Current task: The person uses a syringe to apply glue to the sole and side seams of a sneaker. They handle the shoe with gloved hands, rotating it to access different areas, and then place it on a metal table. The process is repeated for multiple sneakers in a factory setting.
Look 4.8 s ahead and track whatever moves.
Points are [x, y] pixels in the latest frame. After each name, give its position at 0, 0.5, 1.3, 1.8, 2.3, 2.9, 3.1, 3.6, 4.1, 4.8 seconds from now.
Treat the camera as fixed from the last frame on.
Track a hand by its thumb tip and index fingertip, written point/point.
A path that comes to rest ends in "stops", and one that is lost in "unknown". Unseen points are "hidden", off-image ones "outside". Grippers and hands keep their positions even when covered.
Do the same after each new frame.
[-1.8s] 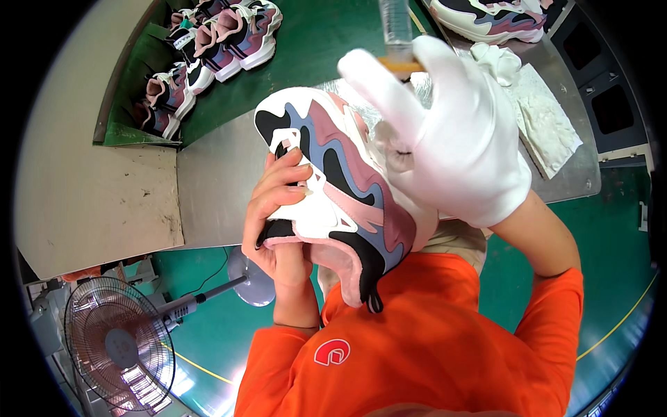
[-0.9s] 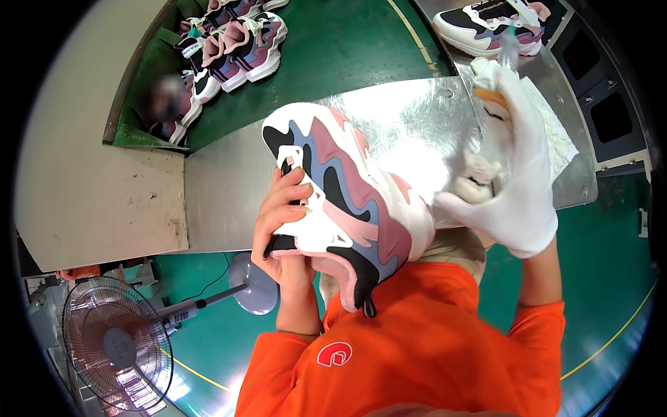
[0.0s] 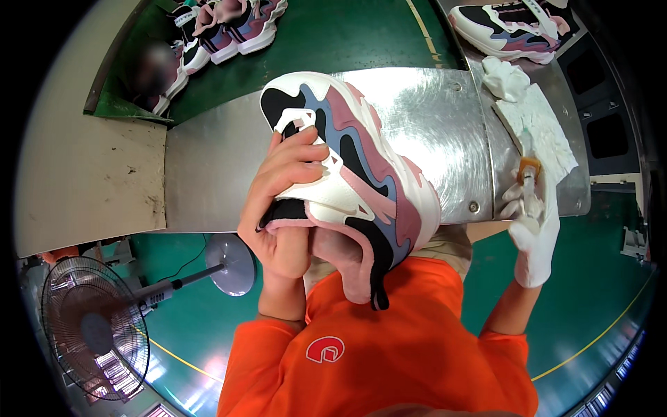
clear glue syringe: [529, 167] [467, 221] [461, 217] [464, 215] [440, 136] [407, 117] [422, 116] [461, 99] [429, 46] [472, 52]
right hand: [505, 214]/[525, 161] [510, 280]/[462, 204] [510, 243]/[462, 213] [512, 282]/[472, 208] [436, 240]/[420, 156] [407, 220]/[399, 159] [436, 225]/[424, 168] [444, 186]/[451, 139] [395, 125]/[409, 92] [432, 144]/[441, 99]

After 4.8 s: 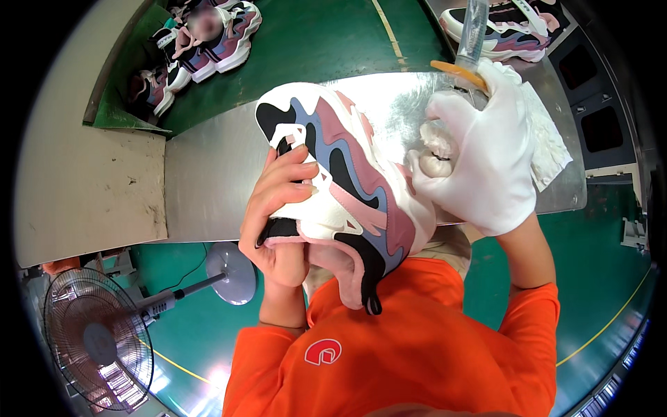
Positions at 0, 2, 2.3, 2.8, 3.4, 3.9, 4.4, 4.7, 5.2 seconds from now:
pink, black and white sneaker: [346, 191] [353, 45] [362, 24] [358, 21] [360, 19] [363, 20] [368, 22] [336, 14] [336, 14]
clear glue syringe: [467, 57] [515, 152] [512, 153] [508, 148] [505, 143] [509, 143] [516, 136] [526, 127] [534, 130]
crumpled white rag: [508, 73] [508, 73] [508, 73] [508, 73] [508, 73] [508, 73] [508, 73] [503, 81] [503, 87]
left hand: [293, 217]/[305, 188] [311, 13]/outside outside [338, 1]/outside outside unknown
right hand: [431, 148]/[438, 105] [468, 187]/[523, 139] [464, 187]/[520, 140] [461, 181]/[521, 136] [456, 175]/[514, 132] [458, 172]/[515, 132] [483, 176]/[521, 126] [556, 163]/[528, 120] [578, 178]/[540, 128]

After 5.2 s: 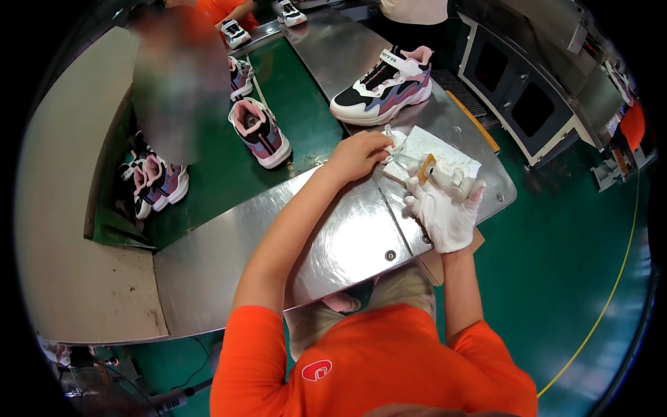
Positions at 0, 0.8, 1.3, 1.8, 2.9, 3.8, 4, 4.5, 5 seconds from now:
pink, black and white sneaker: [384, 89] [384, 89] [384, 89] [384, 89] [219, 257] [264, 223] [273, 220] [268, 224] [281, 234]
clear glue syringe: [425, 169] [439, 178] [437, 175] [431, 195] [433, 185] [436, 187] [435, 186] [430, 187] [427, 190]
crumpled white rag: [394, 143] [377, 145] [389, 141] [377, 146] stops
left hand: [386, 156]/[391, 145] [396, 185]/[388, 161] [394, 167]/[385, 155] [323, 104]/[315, 112] [140, 210]/[156, 178] [192, 190]/[203, 190] [196, 193]/[202, 199] [196, 205]/[197, 203] [257, 272]/[236, 214]
right hand: [484, 184]/[433, 163] [450, 203]/[445, 173] [426, 200]/[432, 173] [405, 241]/[433, 187] [410, 224]/[436, 176] [412, 223]/[441, 176] [410, 222]/[441, 175] [393, 230]/[433, 180] [396, 240]/[427, 181]

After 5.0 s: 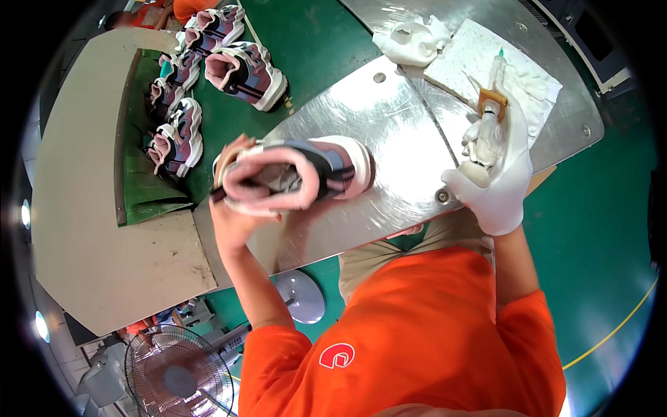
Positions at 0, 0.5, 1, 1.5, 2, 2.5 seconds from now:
pink, black and white sneaker: [292, 175] [267, 189] [280, 106] [293, 13] [316, 8] [130, 142]
left hand: [286, 213]/[254, 152] [290, 201]/[248, 162] [352, 88]/[296, 49] [287, 12]/outside outside [143, 143]/[123, 127]
right hand: [453, 168]/[491, 90] [447, 160]/[490, 94] [471, 139]/[507, 81] [468, 148]/[503, 90] [464, 145]/[501, 90] [456, 144]/[492, 88]

